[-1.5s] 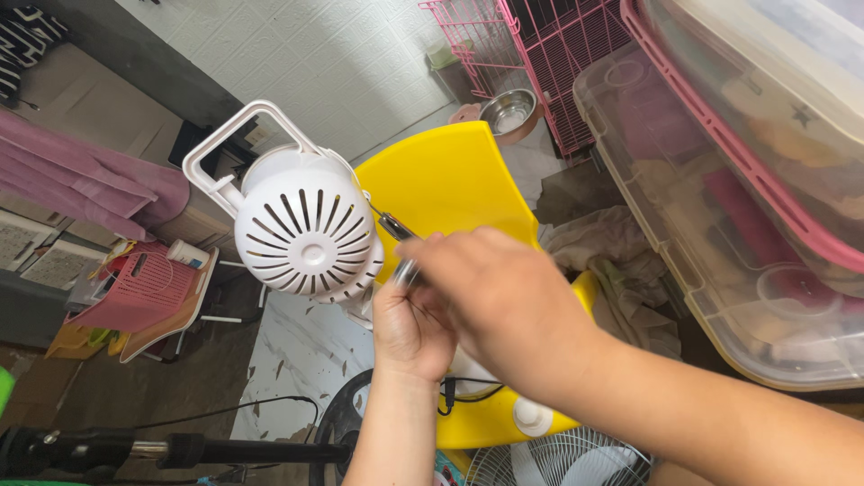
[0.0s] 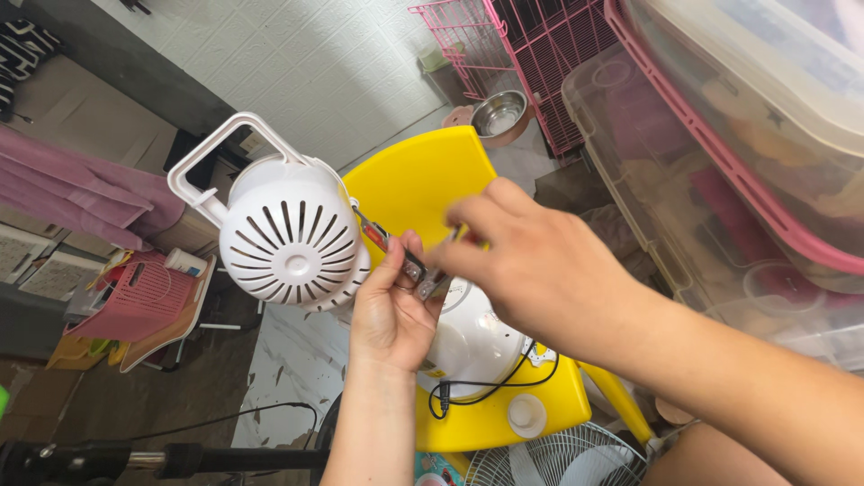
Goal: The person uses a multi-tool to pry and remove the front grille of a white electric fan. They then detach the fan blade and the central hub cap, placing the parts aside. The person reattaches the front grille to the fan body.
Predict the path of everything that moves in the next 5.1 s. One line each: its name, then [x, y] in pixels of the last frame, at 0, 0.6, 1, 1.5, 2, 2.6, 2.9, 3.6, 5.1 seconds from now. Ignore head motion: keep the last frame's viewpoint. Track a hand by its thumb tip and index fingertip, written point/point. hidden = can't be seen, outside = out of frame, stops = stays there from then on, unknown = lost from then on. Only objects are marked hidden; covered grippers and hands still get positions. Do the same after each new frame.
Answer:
silver and red folding multi-tool: [424, 277] [424, 268] [404, 274] [421, 285] [415, 276] [410, 269] [409, 284] [429, 267] [416, 270]
left hand: [391, 245]/[407, 239] [380, 234]/[396, 227] [331, 261]/[377, 242] [392, 268]/[404, 253] [390, 254]/[411, 251] [394, 260]/[415, 241] [378, 254]/[414, 250] [380, 250]/[398, 233] [373, 242]/[393, 228]
right hand: [477, 274]/[433, 242] [436, 365]/[407, 337] [432, 384]/[407, 358] [451, 345]/[442, 289] [474, 292]/[431, 261] [425, 336]/[397, 303] [441, 332]/[399, 313] [472, 272]/[452, 252] [456, 322]/[451, 257]

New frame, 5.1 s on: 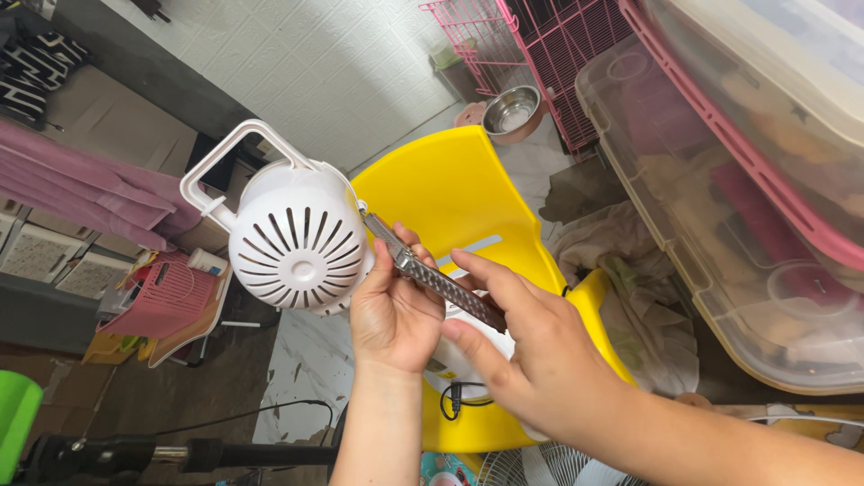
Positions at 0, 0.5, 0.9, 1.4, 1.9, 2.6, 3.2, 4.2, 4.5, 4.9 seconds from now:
silver and red folding multi-tool: [419, 271] [428, 291] [418, 270] [423, 273] [404, 277] [438, 283] [433, 257] [405, 270] [426, 279] [405, 274]
left hand: [376, 242]/[396, 228] [395, 249]/[416, 245] [390, 249]/[421, 242] [390, 244]/[429, 254] [380, 267]/[402, 257] [386, 257]/[419, 243] [409, 248]/[439, 236] [355, 270]/[387, 249] [378, 303]/[349, 291] [364, 274]/[273, 200]
right hand: [459, 325]/[453, 258] [503, 308]/[444, 286] [448, 281]/[446, 216] [418, 372]/[391, 339] [459, 366]/[413, 294] [469, 278]/[461, 233] [441, 353]/[422, 328] [471, 307]/[434, 264] [486, 281]/[444, 269] [442, 266]/[431, 235]

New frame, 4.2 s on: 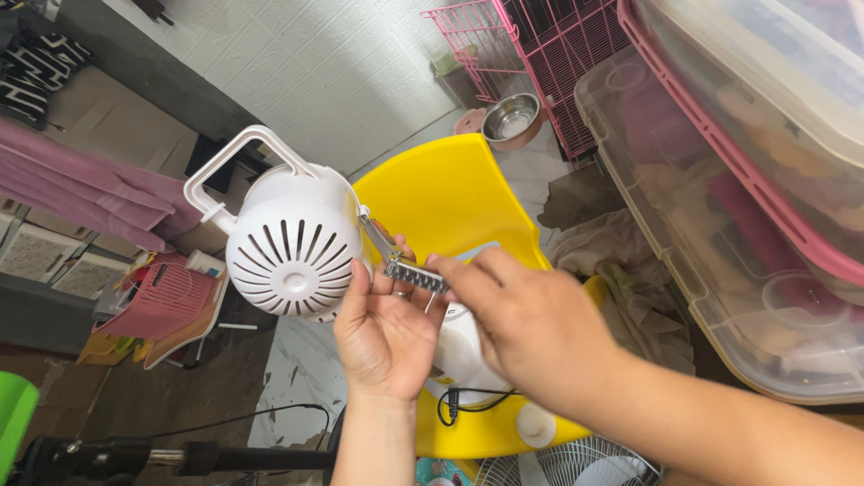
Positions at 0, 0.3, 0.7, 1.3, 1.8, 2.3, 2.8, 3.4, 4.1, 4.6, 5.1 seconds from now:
silver and red folding multi-tool: [408, 271] [429, 280] [409, 275] [422, 309] [433, 331] [415, 331] [434, 324] [424, 310] [399, 329] [410, 324] [405, 329]
left hand: [357, 271]/[390, 250] [381, 304]/[352, 291] [367, 274]/[279, 198] [360, 291]/[281, 220] [361, 313]/[289, 244] [375, 304]/[428, 293] [406, 255]/[414, 267] [401, 250]/[418, 256] [399, 287]/[437, 285] [407, 295]/[445, 282] [395, 297]/[429, 293]
right hand: [473, 309]/[437, 265] [489, 283]/[448, 271] [446, 268]/[436, 236] [470, 324]/[488, 293] [473, 358]/[480, 303] [449, 341]/[452, 319] [444, 382]/[464, 308] [447, 429]/[452, 329] [407, 415]/[392, 367] [432, 442]/[386, 378] [419, 431]/[400, 400]

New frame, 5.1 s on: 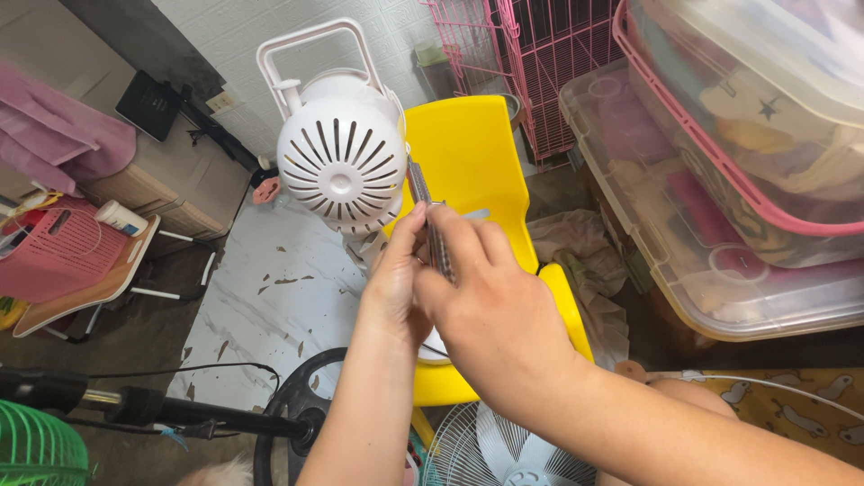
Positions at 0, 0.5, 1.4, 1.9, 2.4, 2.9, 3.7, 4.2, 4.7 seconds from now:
silver and red folding multi-tool: [432, 229] [438, 239] [450, 218] [440, 232] [438, 232] [447, 229] [444, 222] [449, 226] [448, 210]
left hand: [415, 210]/[443, 214] [415, 214]/[443, 209] [428, 204]/[445, 208] [417, 207]/[441, 205] [402, 210]/[420, 230] [433, 205]/[450, 211] [414, 200]/[454, 199] [428, 207]/[442, 211] [405, 196]/[444, 192]
right hand: [448, 305]/[437, 273] [470, 257]/[455, 284] [465, 276]/[437, 225] [434, 287]/[430, 291] [470, 299]/[458, 254] [481, 291]/[456, 274] [463, 257]/[445, 259] [467, 282]/[462, 257] [462, 281]/[446, 238]

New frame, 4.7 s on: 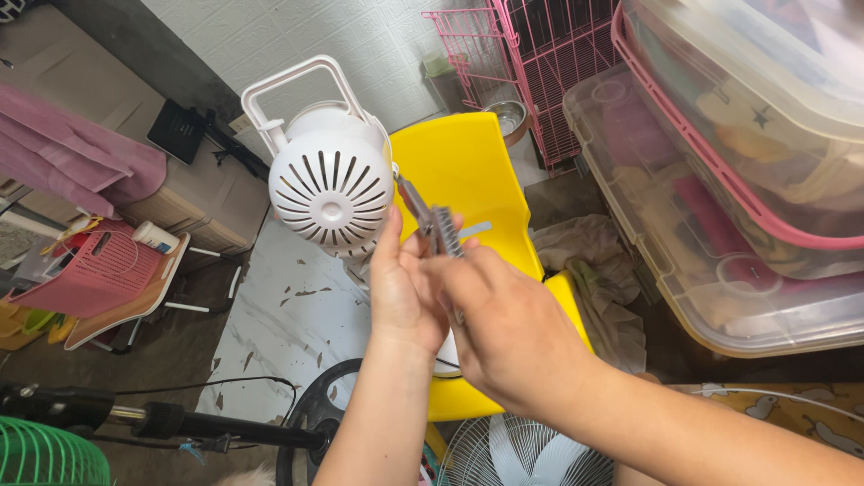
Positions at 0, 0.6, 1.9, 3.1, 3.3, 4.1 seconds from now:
silver and red folding multi-tool: [440, 235] [429, 252] [434, 250] [432, 243] [426, 248] [435, 250]
left hand: [401, 219]/[441, 213] [414, 226]/[442, 222] [407, 218]/[430, 216] [404, 223]/[441, 212] [393, 219]/[439, 207] [418, 233]/[443, 231]
right hand: [451, 310]/[433, 269] [447, 303]/[448, 245] [478, 280]/[438, 244] [450, 299]/[439, 272] [447, 329]/[416, 285] [462, 295]/[463, 264]

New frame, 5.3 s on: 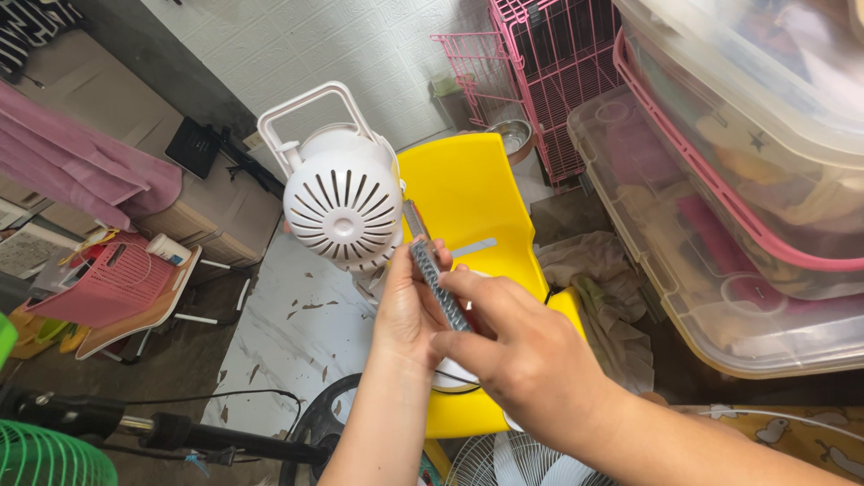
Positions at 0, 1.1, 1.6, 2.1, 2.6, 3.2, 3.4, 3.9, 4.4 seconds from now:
silver and red folding multi-tool: [431, 267] [456, 250] [447, 276] [432, 309] [429, 344] stops
left hand: [412, 238]/[429, 245] [426, 240]/[445, 233] [422, 248]/[448, 235] [414, 268]/[435, 251] [413, 310]/[439, 297] [418, 310]/[444, 298] [419, 303]/[444, 292] unknown
right hand: [471, 348]/[439, 329] [491, 309]/[472, 277] [508, 338]/[465, 303] [437, 212]/[437, 206] [403, 198]/[408, 189] [400, 202]/[412, 189] [399, 196]/[409, 186] [404, 204]/[411, 196] [403, 198]/[411, 188]

